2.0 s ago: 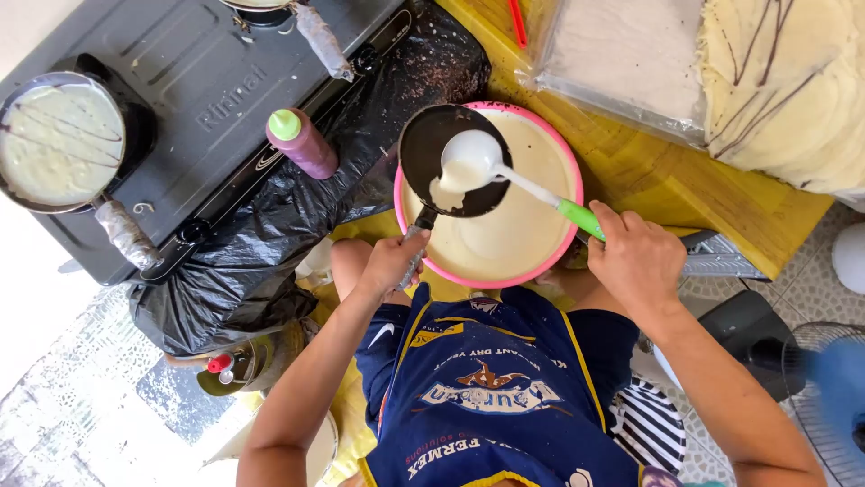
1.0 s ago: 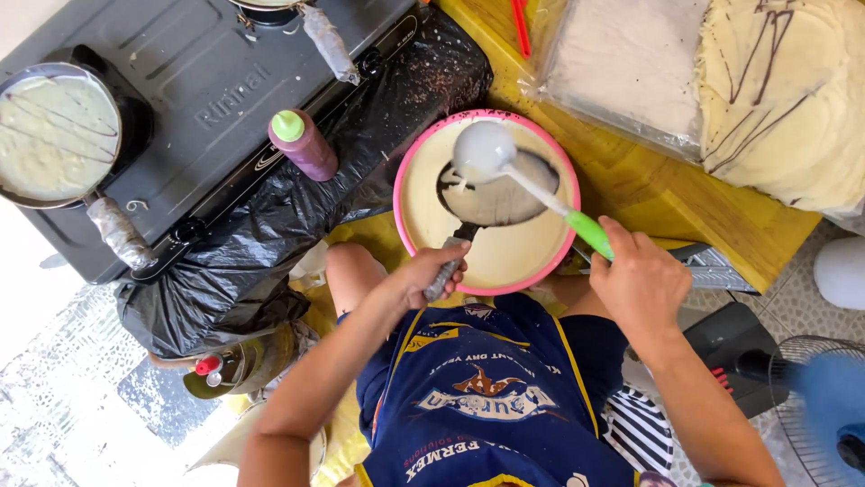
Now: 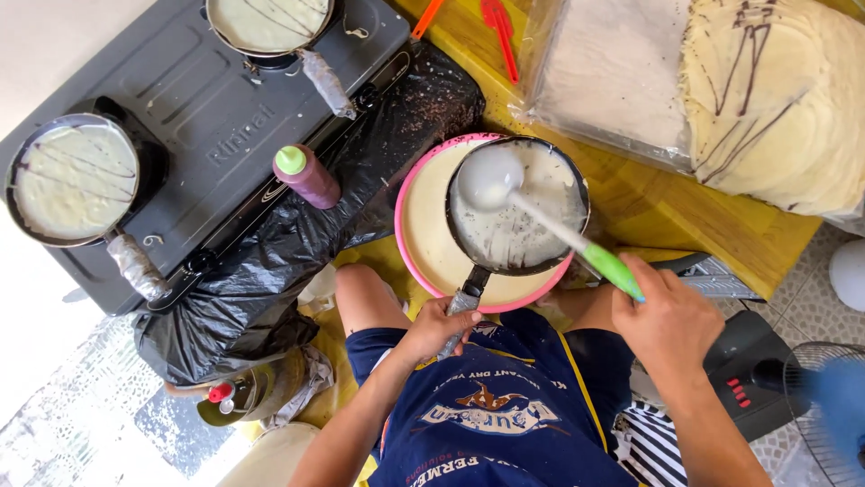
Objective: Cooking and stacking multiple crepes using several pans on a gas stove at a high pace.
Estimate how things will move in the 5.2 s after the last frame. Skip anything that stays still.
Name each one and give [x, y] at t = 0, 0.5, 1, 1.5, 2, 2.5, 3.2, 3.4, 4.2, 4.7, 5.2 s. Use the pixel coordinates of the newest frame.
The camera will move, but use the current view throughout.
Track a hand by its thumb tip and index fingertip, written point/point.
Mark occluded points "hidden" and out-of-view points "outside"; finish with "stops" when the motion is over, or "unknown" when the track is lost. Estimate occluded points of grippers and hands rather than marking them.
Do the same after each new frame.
small black frying pan with wrapped handle: [518, 206] [474, 227] [469, 214] [437, 201] [398, 180] outside [271, 10] stops
small black frying pan with wrapped handle: [270, 16] [270, 16] [270, 16] [270, 16] outside outside [744, 98] [752, 97] [258, 163] [242, 254] [450, 238]
white ladle with green handle: [547, 221] [571, 203] [540, 261] [542, 295] [532, 303] stops
chocolate squeeze bottle with green cap: [308, 177] [308, 177] [308, 177] [308, 177] [308, 177] [308, 177] [308, 177] [308, 177] [335, 187] [353, 194] [544, 279]
crepe with chocolate lines: [270, 16] [270, 16] [270, 16] [270, 16] outside outside hidden hidden hidden hidden [664, 112]
crepe with chocolate lines: [518, 206] [474, 227] [468, 213] [439, 201] [401, 182] outside [263, 15] stops
left hand: [478, 316]/[471, 324] [436, 317]/[425, 322] [402, 284]/[387, 291] [429, 302]/[426, 310] [415, 276]/[413, 288] [308, 70]/[325, 87] [339, 193]/[392, 211] [372, 252]/[409, 277] [374, 304]/[375, 297] [331, 359]/[331, 377] [463, 334]/[452, 350]
right hand: [632, 282]/[632, 254] [626, 268]/[629, 245] [580, 293]/[576, 274] [558, 311]/[551, 288] [309, 68]/[307, 96] [548, 133]/[518, 118] [733, 225]/[769, 183] [738, 224]/[768, 184] [381, 243]/[369, 279] [346, 199]/[360, 149] [520, 295]/[521, 256]

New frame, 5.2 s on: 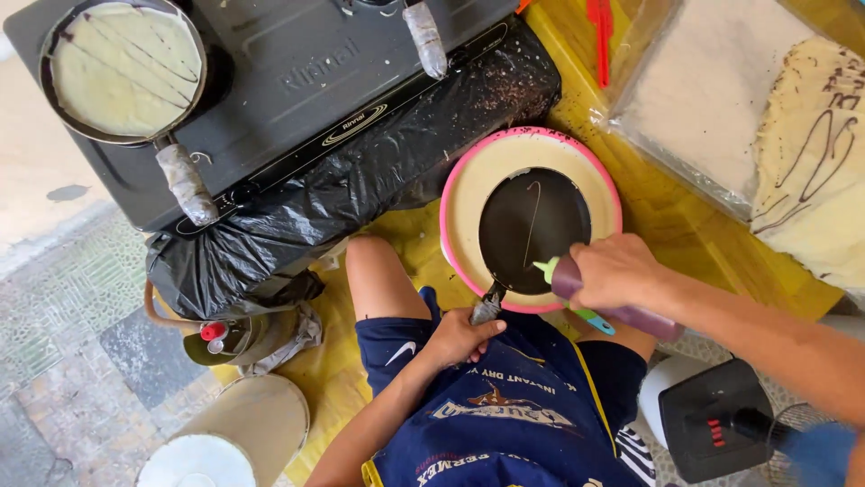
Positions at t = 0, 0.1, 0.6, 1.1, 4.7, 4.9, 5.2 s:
small black frying pan with wrapped handle: [535, 230] [535, 234] [347, 142] [312, 43] [308, 61] [308, 61] [305, 19]
chocolate squeeze bottle with green cap: [608, 295] [619, 266] [517, 125] [451, 94] stops
left hand: [503, 326]/[485, 338] [503, 329]/[487, 342] [383, 263]/[382, 284] [350, 135]/[358, 161] outside/[66, 419] [341, 288]/[202, 206] [355, 147]/[312, 149]
right hand: [576, 304]/[583, 263] [592, 268]/[610, 230] [494, 132]/[542, 85] [428, 115]/[476, 75] unknown

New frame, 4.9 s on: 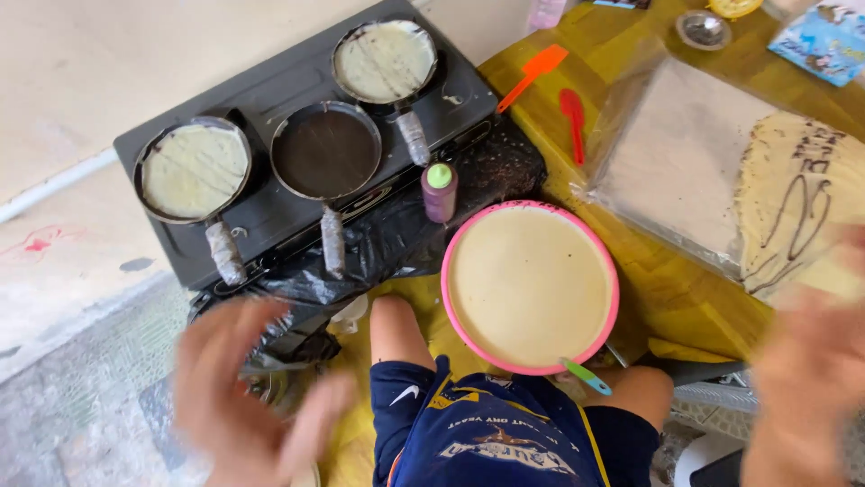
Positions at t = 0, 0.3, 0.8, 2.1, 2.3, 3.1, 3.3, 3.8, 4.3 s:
small black frying pan with wrapped handle: [326, 150] [324, 145] [306, 159] [499, 234] [498, 235] [560, 288] [571, 284] [585, 280] [532, 270]
white ladle with green handle: [580, 372] [574, 371] [570, 371] [571, 261] [576, 247] [584, 281] [592, 281] [606, 277] [585, 326]
crepe with chocolate lines: hidden hidden hidden hidden hidden [564, 286] [576, 282] [589, 278] [538, 269]
left hand: [346, 316]/[258, 256] [359, 235]/[323, 239] [349, 272]/[343, 300] [466, 295]/[455, 314] [464, 303]/[459, 325] [510, 338]/[496, 353] [508, 352]/[491, 363] [515, 354]/[499, 365] [449, 319]/[430, 324]
right hand: [685, 259]/[699, 222] [487, 253]/[503, 236] [579, 386]/[594, 378] [631, 326]/[629, 297] [636, 318]/[636, 286] [624, 354]/[630, 331] [630, 355]/[638, 334] [644, 358]/[652, 334] [623, 373]/[623, 349]

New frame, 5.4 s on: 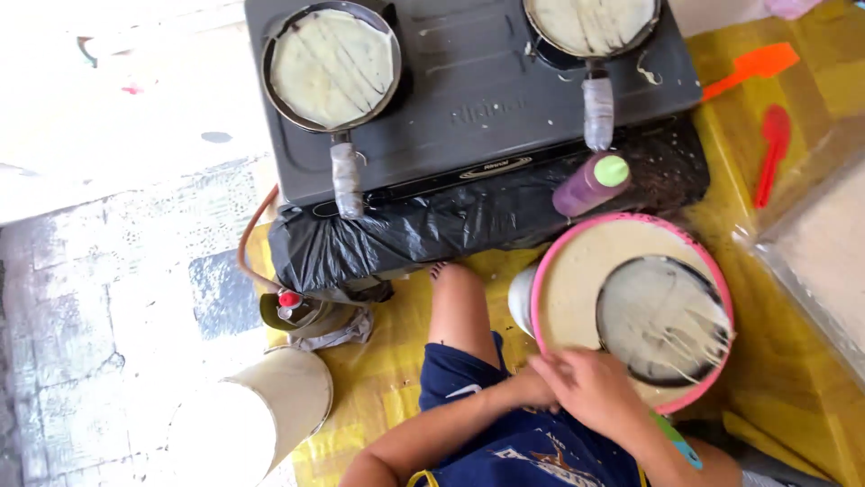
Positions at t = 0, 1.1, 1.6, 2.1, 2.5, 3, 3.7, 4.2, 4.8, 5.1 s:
small black frying pan with wrapped handle: [662, 321] [359, 57] [360, 71] [360, 84] [361, 94] stops
small black frying pan with wrapped handle: [331, 66] [749, 180] outside outside [556, 140] [445, 239] [648, 347] [541, 259] [491, 247] [583, 313]
chocolate squeeze bottle with green cap: [591, 185] [591, 185] [591, 185] [591, 185] [615, 199] [645, 216] [749, 436] [717, 288] [584, 224] [532, 199]
crepe with chocolate lines: [331, 66] [746, 179] [862, 273] outside outside stops
crepe with chocolate lines: [662, 321] [359, 57] [360, 71] [360, 84] [361, 94] stops
left hand: [576, 387]/[566, 398] [358, 146]/[366, 171] unknown
right hand: [537, 363]/[540, 361] [758, 360]/[713, 325] outside outside [630, 342]/[582, 330] [611, 217]/[662, 205] [710, 449]/[729, 403] [680, 298]/[722, 258] [579, 323]/[603, 305] [658, 434]/[660, 441]

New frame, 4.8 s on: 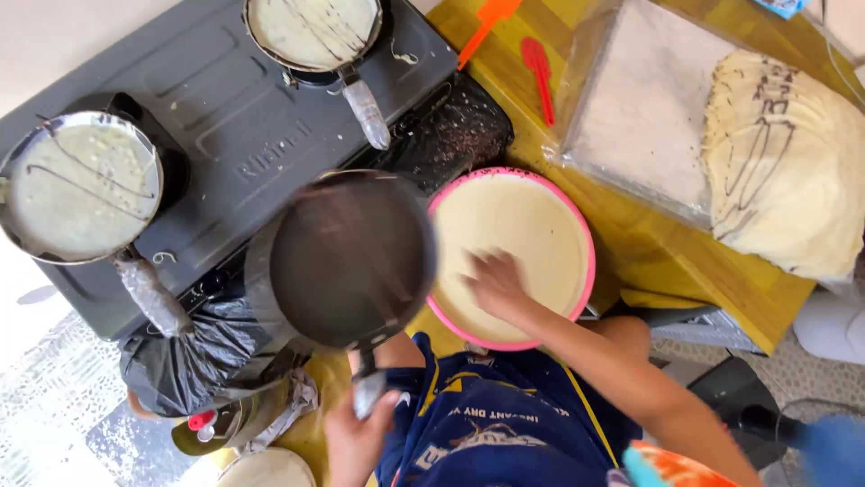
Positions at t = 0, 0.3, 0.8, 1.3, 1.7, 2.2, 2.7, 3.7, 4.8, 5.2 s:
small black frying pan with wrapped handle: [314, 24] [314, 24] [314, 24] [314, 24] [314, 24] [314, 24] [314, 24] [314, 24] [314, 24] [309, 6]
small black frying pan with wrapped handle: [351, 260] [465, 274] [482, 243] [500, 241] [486, 228] [528, 218] [550, 260] [524, 247] [486, 228] [452, 134]
white ladle with green handle: [566, 330] [565, 327] [625, 268] [576, 274] [588, 239] [579, 270] [595, 253] [581, 293] [578, 336] [578, 336]
chocolate squeeze bottle with green cap: [393, 203] [343, 204] stops
crepe with chocolate lines: [314, 24] [314, 24] [314, 24] [314, 24] [314, 24] [314, 24] [314, 24] [314, 24] [314, 24] [306, 1]
crepe with chocolate lines: hidden hidden hidden hidden hidden hidden [550, 260] [524, 247] [486, 228] [459, 125]
left hand: [391, 398]/[379, 399] [444, 364]/[433, 381] [440, 316]/[407, 327] [463, 296]/[451, 316] [451, 291]/[454, 320] [502, 303]/[500, 323] [497, 333]/[481, 344] [434, 298]/[415, 296] [467, 323]/[464, 329] [451, 232]/[454, 245]
right hand: [460, 280]/[473, 254] [572, 329]/[577, 334] [680, 290]/[683, 288] [639, 316]/[629, 287] [647, 292]/[638, 264] [656, 323]/[638, 296] [637, 317]/[642, 287] [624, 329]/[615, 306] [508, 216]/[505, 207] [355, 72]/[347, 81]

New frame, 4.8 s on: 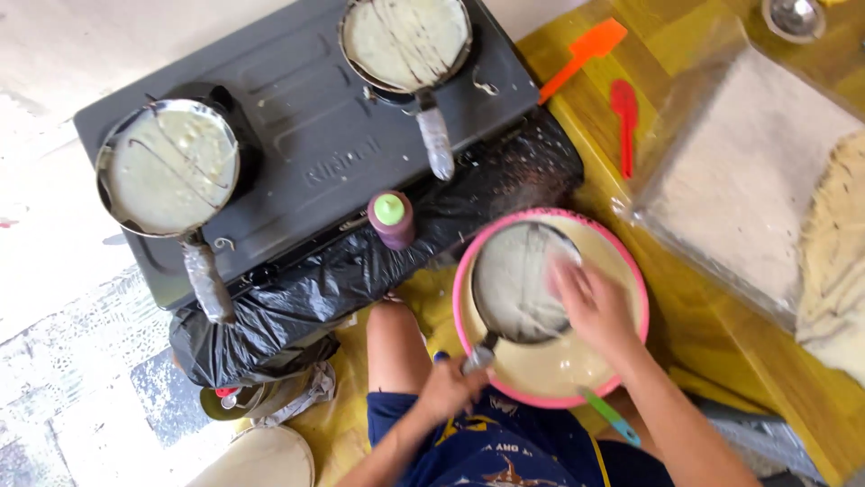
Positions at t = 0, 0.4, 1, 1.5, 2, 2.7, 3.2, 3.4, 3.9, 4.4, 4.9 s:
small black frying pan with wrapped handle: [406, 41] [395, 34] [682, 248] [842, 316] [862, 241] [224, 293] [476, 311] [543, 342] [553, 338] [208, 332] [470, 292]
small black frying pan with wrapped handle: [527, 283] [512, 182] [404, 53] [422, 58] stops
white ladle with green handle: [603, 409] [603, 409] [603, 409] [603, 409] [603, 409] [603, 409] [603, 409] [603, 409] [603, 409] [595, 396] [590, 387]
chocolate squeeze bottle with green cap: [392, 221] [392, 221] [392, 221] [392, 221] [392, 221] [410, 232] [570, 378] [597, 341] [660, 411] [384, 242] [407, 236]
crepe with chocolate lines: [406, 41] [393, 32] [700, 246] [759, 286] [851, 347] stops
crepe with chocolate lines: [527, 283] [522, 175] [400, 53] [402, 55] [402, 55] [402, 55] [402, 55] [402, 55] [402, 55] [402, 55] hidden
left hand: [487, 374]/[482, 378] [489, 281]/[490, 293] [413, 118]/[427, 136] [426, 249]/[469, 296] [556, 361]/[558, 355] [340, 424]/[330, 410] [461, 426]/[446, 428] [507, 444]/[491, 438] [506, 438]/[493, 436] [328, 447]/[320, 445] [454, 403]/[436, 413]
right hand: [553, 279]/[552, 266] [425, 107]/[416, 113] [721, 393]/[679, 351] [800, 437]/[864, 416] [763, 375]/[817, 364] [396, 260]/[441, 203] [542, 393]/[541, 328] [590, 378]/[594, 319] [624, 410]/[644, 364] [377, 265]/[402, 214] [591, 382]/[602, 377]

